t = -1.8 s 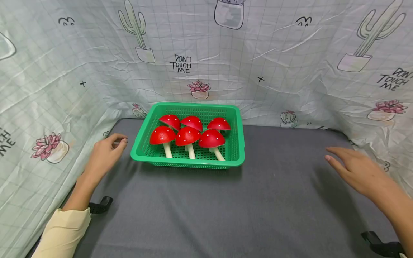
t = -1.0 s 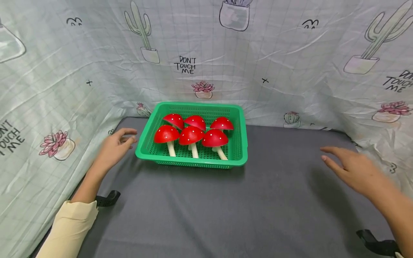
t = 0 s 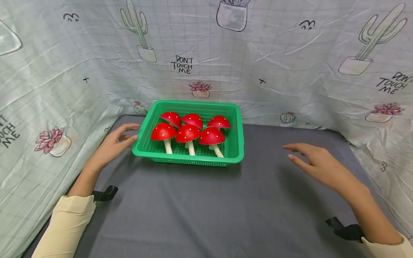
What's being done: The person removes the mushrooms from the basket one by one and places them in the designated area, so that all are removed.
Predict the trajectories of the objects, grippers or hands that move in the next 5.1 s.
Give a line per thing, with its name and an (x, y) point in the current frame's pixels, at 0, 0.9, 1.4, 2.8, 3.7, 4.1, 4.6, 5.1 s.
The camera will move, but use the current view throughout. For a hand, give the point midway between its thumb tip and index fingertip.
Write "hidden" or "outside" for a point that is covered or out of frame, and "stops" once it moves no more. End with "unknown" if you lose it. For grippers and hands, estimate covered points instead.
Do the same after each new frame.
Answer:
right hand: (285, 153) (260, 149) (254, 148) (238, 142) (230, 130) (225, 126) (217, 118) (210, 118)

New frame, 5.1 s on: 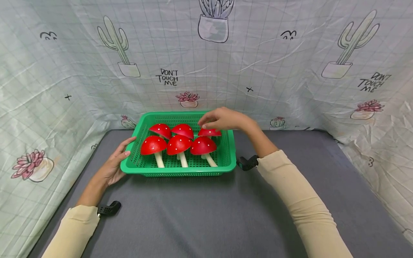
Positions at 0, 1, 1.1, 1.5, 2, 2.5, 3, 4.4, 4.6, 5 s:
red-capped toy mushroom with white stem: (203, 148) (203, 148) (203, 148) (204, 149) (206, 147) (208, 145) (210, 141) (216, 134) stops
right hand: (200, 128) (196, 140) (196, 141) (196, 144) (200, 144) (202, 142) (204, 137) (205, 130) (206, 132) (212, 131)

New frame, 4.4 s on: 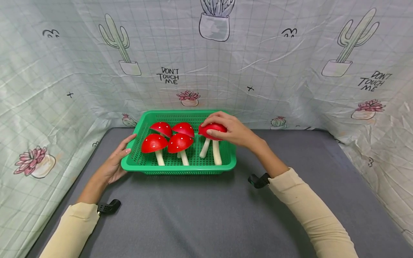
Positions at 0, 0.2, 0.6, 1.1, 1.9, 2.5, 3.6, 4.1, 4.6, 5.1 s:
red-capped toy mushroom with white stem: (214, 134) (215, 133) (216, 133) (222, 125) (236, 127) (246, 128) (258, 132) (258, 131) (259, 131) (261, 131)
right hand: (204, 130) (205, 132) (210, 131) (218, 122) (232, 123) (243, 125) (255, 130) (254, 130) (256, 129) (258, 130)

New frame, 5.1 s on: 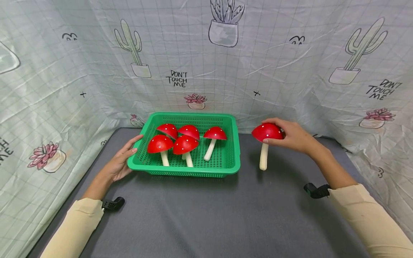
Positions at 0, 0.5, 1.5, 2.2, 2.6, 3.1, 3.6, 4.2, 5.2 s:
red-capped toy mushroom with white stem: (267, 135) (265, 139) (261, 139) (260, 141) (260, 139) (257, 143) (255, 145) (257, 147) (258, 148)
right hand: (263, 133) (262, 134) (259, 136) (257, 138) (257, 137) (255, 137) (253, 140) (253, 143) (255, 132)

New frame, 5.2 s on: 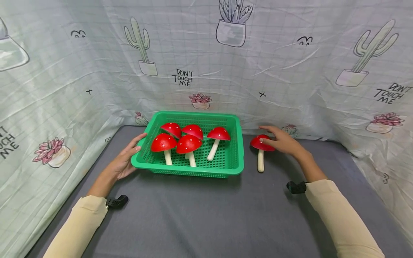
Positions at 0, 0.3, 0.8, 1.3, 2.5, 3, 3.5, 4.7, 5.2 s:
right hand: (259, 134) (254, 133) (240, 132) (227, 133) (204, 133) (191, 128) (182, 126) (182, 139) (183, 148)

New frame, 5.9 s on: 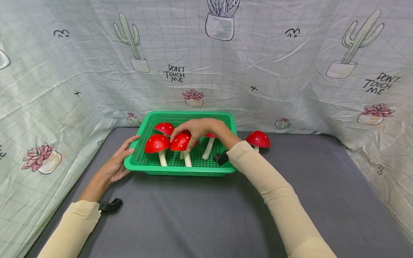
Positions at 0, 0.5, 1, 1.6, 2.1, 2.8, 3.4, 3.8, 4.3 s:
red-capped toy mushroom with white stem: (183, 145) (183, 146) (183, 141) (190, 135) (192, 131) (212, 126) (227, 128) (241, 134) (263, 141)
right hand: (177, 147) (178, 148) (174, 141) (178, 135) (182, 127) (202, 121) (218, 123) (232, 130) (255, 136)

